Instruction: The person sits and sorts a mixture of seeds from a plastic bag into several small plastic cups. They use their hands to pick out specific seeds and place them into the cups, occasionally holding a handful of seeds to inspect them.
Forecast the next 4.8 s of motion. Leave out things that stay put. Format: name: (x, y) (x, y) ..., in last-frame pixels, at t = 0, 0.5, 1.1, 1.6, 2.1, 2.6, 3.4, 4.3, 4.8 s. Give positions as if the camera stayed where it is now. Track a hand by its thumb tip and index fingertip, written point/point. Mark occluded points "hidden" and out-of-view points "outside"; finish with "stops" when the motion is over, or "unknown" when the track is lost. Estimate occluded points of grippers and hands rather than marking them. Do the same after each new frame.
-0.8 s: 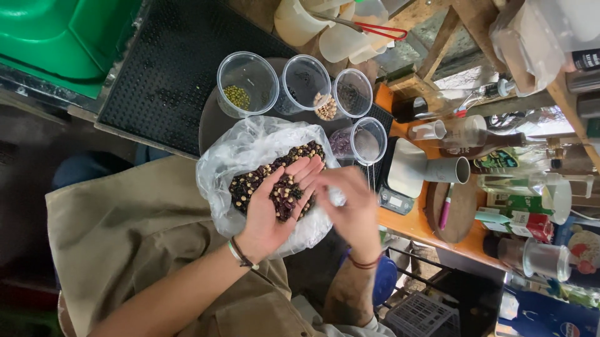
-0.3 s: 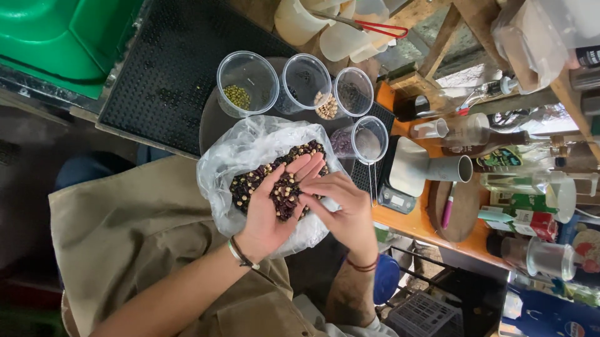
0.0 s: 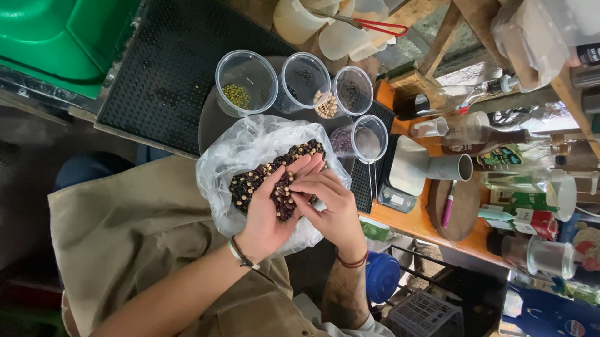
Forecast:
right hand: (291, 193)/(289, 187) (291, 192)/(286, 188) (343, 180)/(346, 171) (289, 210)/(283, 199) (307, 196)/(306, 190) (405, 154)/(406, 149) (294, 211)/(291, 201) (312, 199)/(310, 190) (286, 208)/(280, 205)

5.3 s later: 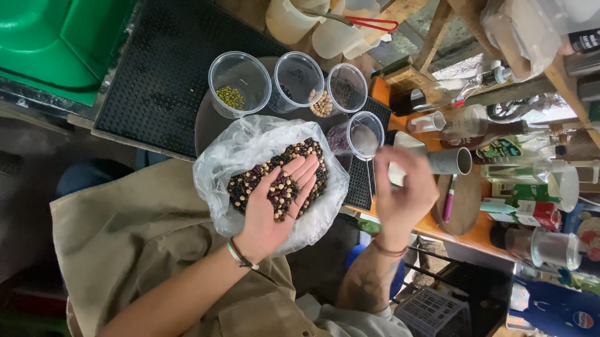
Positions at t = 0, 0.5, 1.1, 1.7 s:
right hand: (374, 154)/(374, 154) (290, 197)/(289, 187) (357, 124)/(364, 120) (290, 203)/(287, 185)

